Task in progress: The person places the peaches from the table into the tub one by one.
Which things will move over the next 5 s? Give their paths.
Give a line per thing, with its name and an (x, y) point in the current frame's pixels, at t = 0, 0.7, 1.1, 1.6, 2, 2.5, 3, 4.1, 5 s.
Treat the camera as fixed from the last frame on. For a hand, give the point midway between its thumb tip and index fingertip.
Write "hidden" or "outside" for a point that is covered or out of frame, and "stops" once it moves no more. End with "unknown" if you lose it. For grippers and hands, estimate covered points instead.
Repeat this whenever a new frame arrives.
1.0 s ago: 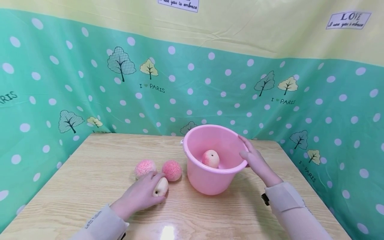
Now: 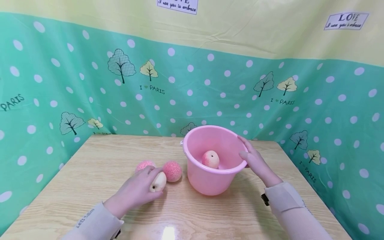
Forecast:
pale yellow peach with pink blush: (157, 182) (157, 178) (156, 176) (157, 174) (158, 173) (160, 171) (160, 168) (163, 163) (166, 157)
left hand: (160, 182) (159, 177) (159, 176) (159, 173) (161, 173) (162, 170) (162, 168) (165, 163) (168, 157)

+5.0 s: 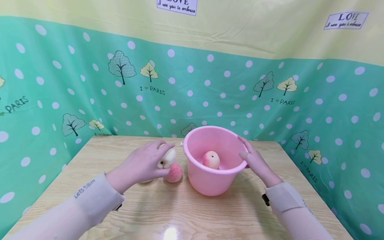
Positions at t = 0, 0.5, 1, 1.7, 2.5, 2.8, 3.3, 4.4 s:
pale yellow peach with pink blush: (166, 157) (169, 153) (170, 150) (171, 145) (173, 141) (174, 140) (179, 140) (197, 138)
left hand: (168, 157) (172, 155) (172, 152) (173, 146) (175, 142) (177, 141) (183, 141) (201, 137)

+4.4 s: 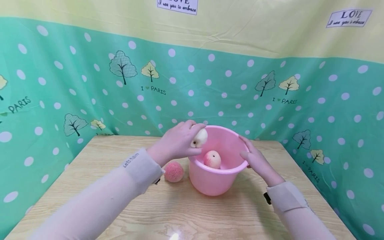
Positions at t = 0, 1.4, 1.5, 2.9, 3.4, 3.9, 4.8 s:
pale yellow peach with pink blush: (198, 137) (211, 141) (211, 141) (216, 143) (217, 149) (218, 162) (218, 162)
left hand: (202, 137) (214, 142) (214, 142) (219, 144) (221, 147) (220, 146) (208, 141)

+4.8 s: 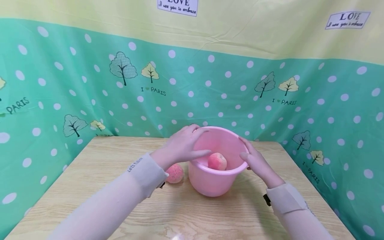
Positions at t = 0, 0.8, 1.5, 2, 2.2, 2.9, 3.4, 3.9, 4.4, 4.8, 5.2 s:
left hand: (208, 142) (190, 137) (180, 139) (173, 146) (170, 147) (163, 152) (159, 155) (156, 160) (153, 162) (152, 164) (151, 165)

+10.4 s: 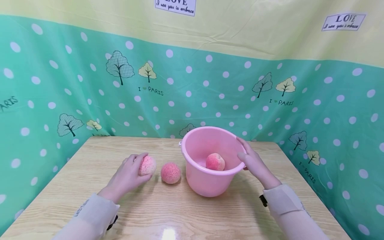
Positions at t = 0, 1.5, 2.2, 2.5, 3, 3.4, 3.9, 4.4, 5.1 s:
speckled pink and cream peach: (146, 165) (148, 160) (150, 159) (150, 157) (151, 154) (152, 152) (153, 149) (156, 146) (160, 144)
left hand: (146, 165) (146, 161) (148, 160) (148, 158) (149, 155) (150, 154) (152, 151) (155, 147) (159, 145)

